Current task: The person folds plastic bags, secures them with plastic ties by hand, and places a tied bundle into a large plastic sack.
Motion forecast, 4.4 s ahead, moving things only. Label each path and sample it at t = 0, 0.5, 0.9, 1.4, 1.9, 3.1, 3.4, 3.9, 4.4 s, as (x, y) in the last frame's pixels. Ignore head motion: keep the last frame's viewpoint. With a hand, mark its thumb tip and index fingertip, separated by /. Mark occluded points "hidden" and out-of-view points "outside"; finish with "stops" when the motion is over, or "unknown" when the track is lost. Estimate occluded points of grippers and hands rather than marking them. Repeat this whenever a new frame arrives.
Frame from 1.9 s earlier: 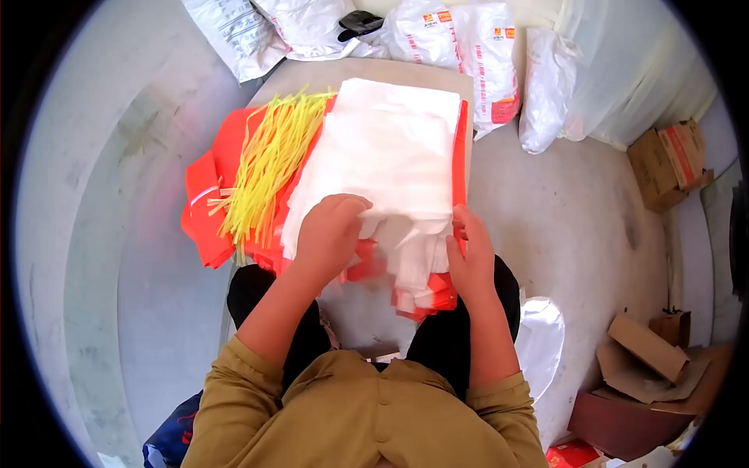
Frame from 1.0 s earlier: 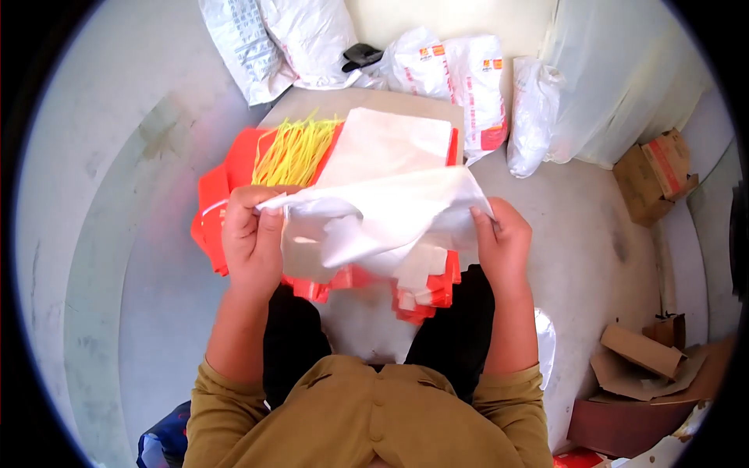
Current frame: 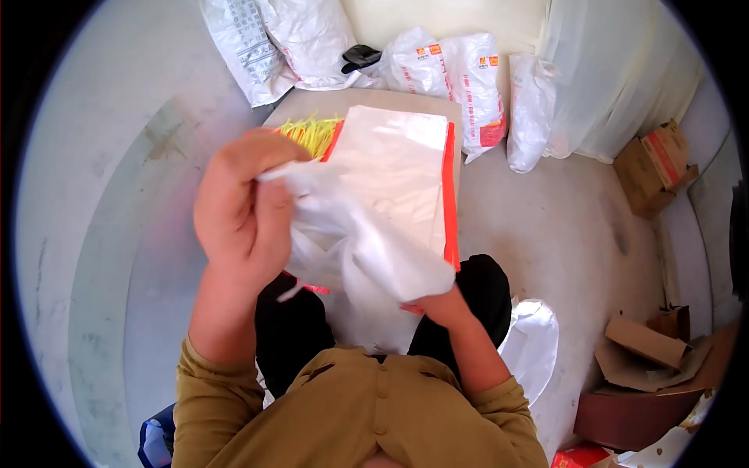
bunch of white plastic bags: (363, 246) (489, 309) (417, 185) (377, 200) (391, 206) (387, 183) (383, 181) (385, 178) (376, 171)
left hand: (279, 170)/(284, 159) (364, 303)/(374, 300) (349, 256)/(354, 244) (353, 256)/(362, 250) (385, 269)/(386, 272) (405, 282)/(405, 266) (345, 232)/(353, 208) (343, 236)/(345, 219) (343, 234)/(347, 224)
right hand: (403, 293)/(403, 273) (597, 268)/(592, 257) (428, 103)/(421, 75) (417, 209)/(415, 185) (448, 193)/(476, 179) (409, 216)/(399, 206) (410, 224)/(399, 212) (405, 225)/(397, 210) (376, 234)/(372, 210)

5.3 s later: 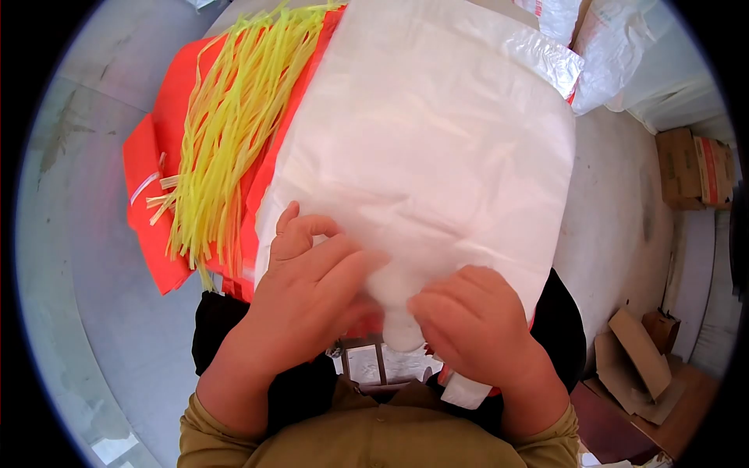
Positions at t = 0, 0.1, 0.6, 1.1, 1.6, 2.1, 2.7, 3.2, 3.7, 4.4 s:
bunch of white plastic bags: (424, 152) (422, 153) (420, 154) (419, 160) (440, 163) (446, 178) (464, 188) (467, 190) (465, 185) (449, 184)
left hand: (361, 304)/(366, 270) (352, 308)/(357, 279) (334, 276)/(349, 253) (353, 261)/(362, 238) (384, 320)/(415, 303) (368, 318)/(419, 308) (373, 312)/(412, 303) (375, 310)/(412, 300) (385, 302)/(411, 292) (377, 318)/(415, 311)
right hand: (428, 318)/(417, 309) (423, 338)/(406, 334) (437, 303)/(421, 295) (444, 287)/(433, 279) (452, 297)/(438, 286) (506, 304)/(491, 297) (535, 307)/(523, 293) (533, 302)/(521, 279) (547, 279)/(538, 253) (492, 366)/(481, 351)

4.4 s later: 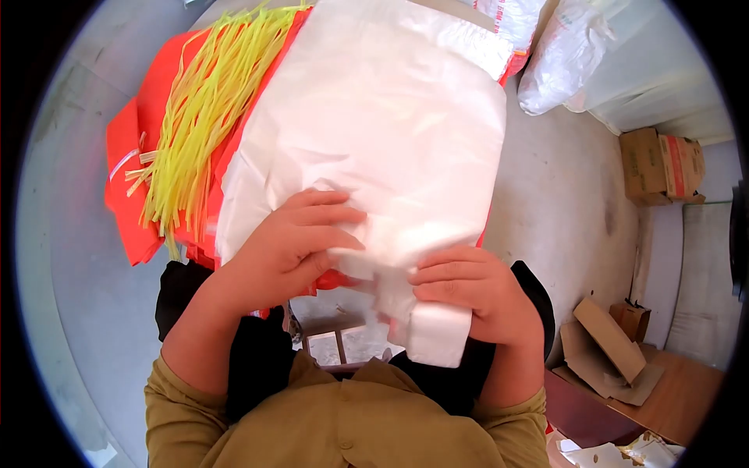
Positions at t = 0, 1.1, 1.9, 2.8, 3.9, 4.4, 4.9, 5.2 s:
bunch of white plastic bags: (380, 138) (369, 127) (377, 131) (369, 128) (371, 121) (372, 119) (380, 123) (369, 169)
left hand: (321, 258)/(354, 250) (327, 270)/(343, 263) (336, 268)/(345, 256) (345, 234)/(344, 225) (331, 234)/(353, 209) (332, 233)/(348, 205) (296, 216)/(318, 197) (300, 252)/(301, 237)
right hand: (433, 308)/(420, 290) (388, 242)/(382, 223) (372, 240)/(362, 207) (373, 277)/(364, 258) (390, 251)/(377, 219) (385, 252)/(365, 213) (413, 243)/(393, 213) (426, 271)/(410, 250)

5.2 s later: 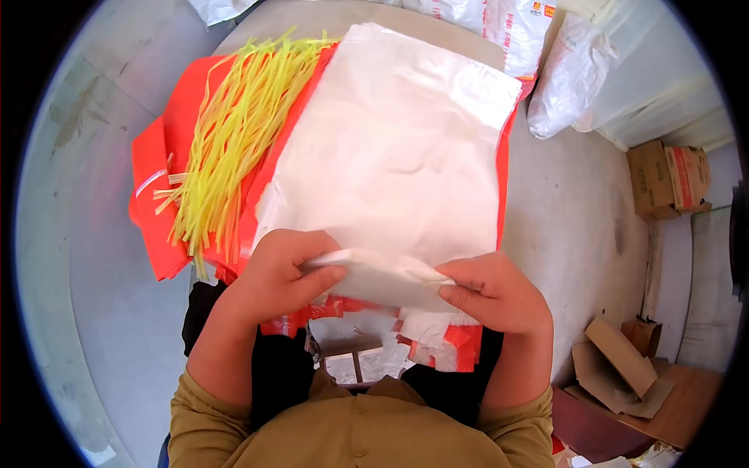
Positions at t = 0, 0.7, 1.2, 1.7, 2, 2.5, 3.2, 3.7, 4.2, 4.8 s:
bunch of white plastic bags: (396, 205) (395, 236) (394, 235) (393, 233) (398, 231) (392, 231) (403, 231) (400, 225) (387, 227) (400, 223)
left hand: (333, 277)/(334, 263) (327, 243)/(323, 239) (318, 242)/(310, 226) (369, 295)/(385, 239) (353, 288)/(383, 240) (316, 276)/(349, 237) (328, 244)/(305, 179) (313, 223)/(301, 169) (310, 215)/(306, 170) (363, 267)/(385, 222)
right hand: (445, 294)/(430, 276) (466, 255)/(464, 219) (474, 244)/(480, 233) (471, 243)/(480, 233) (442, 273)/(446, 238) (463, 273)/(440, 237) (487, 211)/(486, 199) (478, 200)/(489, 170) (433, 250)/(434, 204) (410, 266)/(395, 221)

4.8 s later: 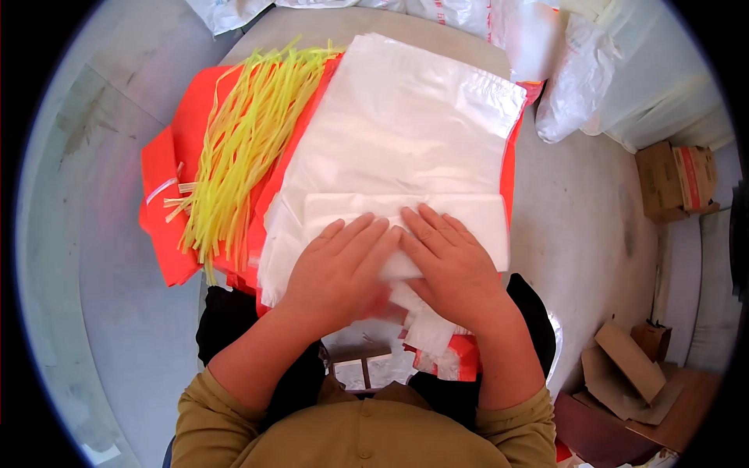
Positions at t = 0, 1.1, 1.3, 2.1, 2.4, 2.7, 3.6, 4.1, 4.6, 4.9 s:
bunch of white plastic bags: (406, 234) (436, 225) (444, 229) (438, 232) (435, 229) (433, 228) (431, 223) (436, 222) (438, 224) (441, 227)
left hand: (370, 277)/(391, 233) (403, 299)/(397, 239) (409, 324)/(413, 290) (414, 342)/(456, 301) (414, 334)/(456, 307) (415, 333)/(450, 314) (411, 329)/(429, 321) (412, 330)/(449, 311) (409, 334)/(448, 321) (410, 332)/(450, 320)
right hand: (416, 275)/(400, 232) (467, 223)/(494, 177) (484, 217)/(503, 173) (463, 230)/(486, 174) (455, 241)/(475, 175) (455, 238)/(472, 178) (465, 197)/(461, 161) (416, 237)/(408, 194) (473, 214)/(501, 163) (474, 227)/(503, 176)

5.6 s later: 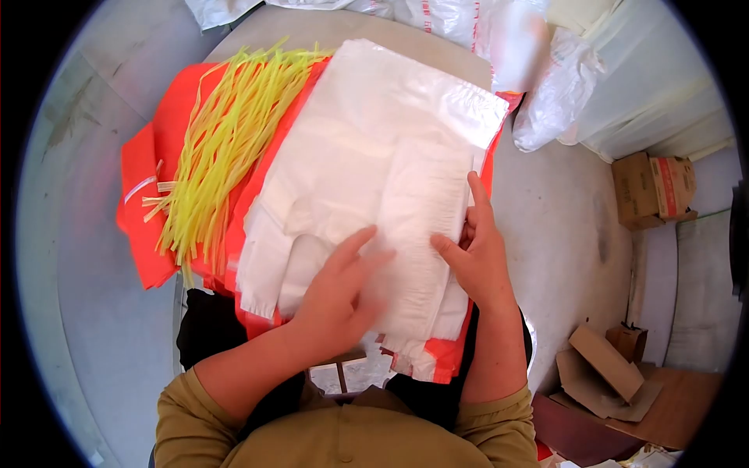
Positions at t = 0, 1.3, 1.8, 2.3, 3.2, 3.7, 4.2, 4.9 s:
bunch of white plastic bags: (417, 236) (423, 246) (421, 251) (422, 246) (436, 244) (444, 241) (484, 235) (534, 260)
yellow plastic tie: hidden hidden hidden hidden hidden hidden (213, 254) (405, 223)
left hand: (375, 303)/(393, 255) (406, 299)/(385, 241) (402, 306)/(368, 229) (400, 313)/(415, 273) (286, 237)/(282, 202) (195, 217)/(188, 213) (197, 215)/(208, 219) (479, 267)/(490, 274)
right hand: (437, 241)/(470, 179) (449, 226)/(483, 181) (421, 258)/(466, 193) (434, 268)/(416, 243) (447, 270)/(443, 232) (457, 266)/(453, 229) (496, 252)/(495, 212) (534, 285)/(540, 246)

